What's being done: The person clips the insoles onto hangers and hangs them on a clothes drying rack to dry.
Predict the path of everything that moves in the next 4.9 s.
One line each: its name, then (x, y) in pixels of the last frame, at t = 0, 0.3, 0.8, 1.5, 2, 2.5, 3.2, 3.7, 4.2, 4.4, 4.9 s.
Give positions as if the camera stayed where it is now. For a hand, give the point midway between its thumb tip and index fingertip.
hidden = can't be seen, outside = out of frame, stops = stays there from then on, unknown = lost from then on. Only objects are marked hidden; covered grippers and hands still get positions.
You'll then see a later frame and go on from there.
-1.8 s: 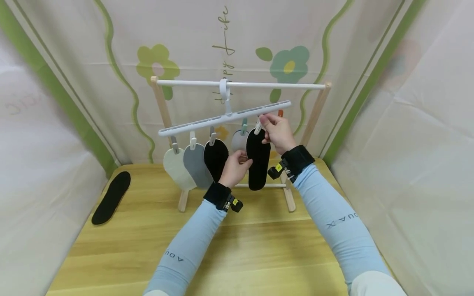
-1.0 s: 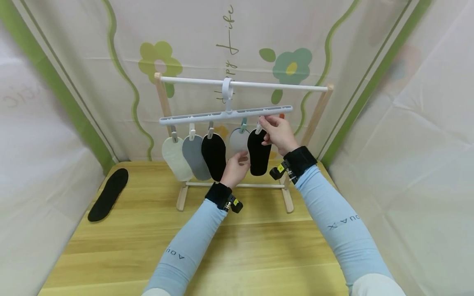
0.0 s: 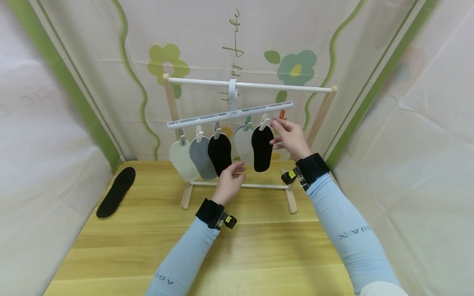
black insole: (117, 192) (117, 192) (117, 192) (117, 192) (117, 192) (117, 192) (117, 192) (123, 170) (128, 169) stops
left hand: (244, 169) (236, 178) (206, 197) (156, 197) (136, 201) (127, 200) (123, 178) (117, 173) (122, 179) (121, 179) (119, 177)
right hand: (275, 119) (280, 125) (285, 151) (284, 189) (284, 202) (284, 214) (289, 226) (294, 227) stops

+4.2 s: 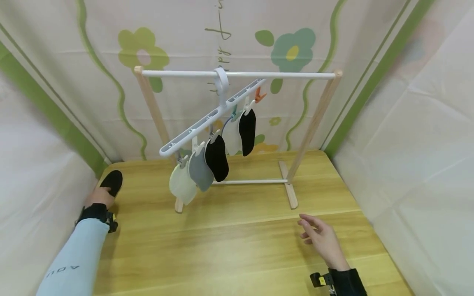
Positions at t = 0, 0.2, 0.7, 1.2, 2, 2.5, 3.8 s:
black insole: (108, 190) (110, 190) (111, 192) (111, 202) (90, 252) (108, 280) (208, 234)
left hand: (105, 194) (103, 194) (101, 192) (102, 193) (114, 212) (140, 224) (208, 220)
right hand: (303, 220) (304, 220) (302, 221) (302, 223) (297, 229) (296, 230) (277, 168)

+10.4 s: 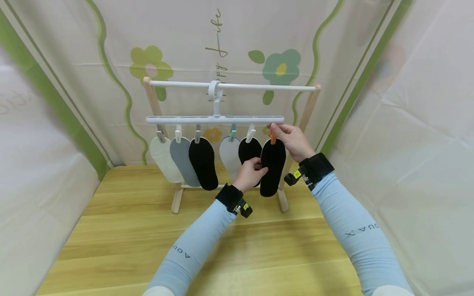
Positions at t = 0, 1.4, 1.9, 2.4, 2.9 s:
black insole: (272, 167) (265, 159) (263, 155) stops
left hand: (268, 167) (252, 176) (238, 179) (217, 180) (180, 183)
right hand: (270, 127) (269, 125) (273, 125) (277, 125) (280, 132)

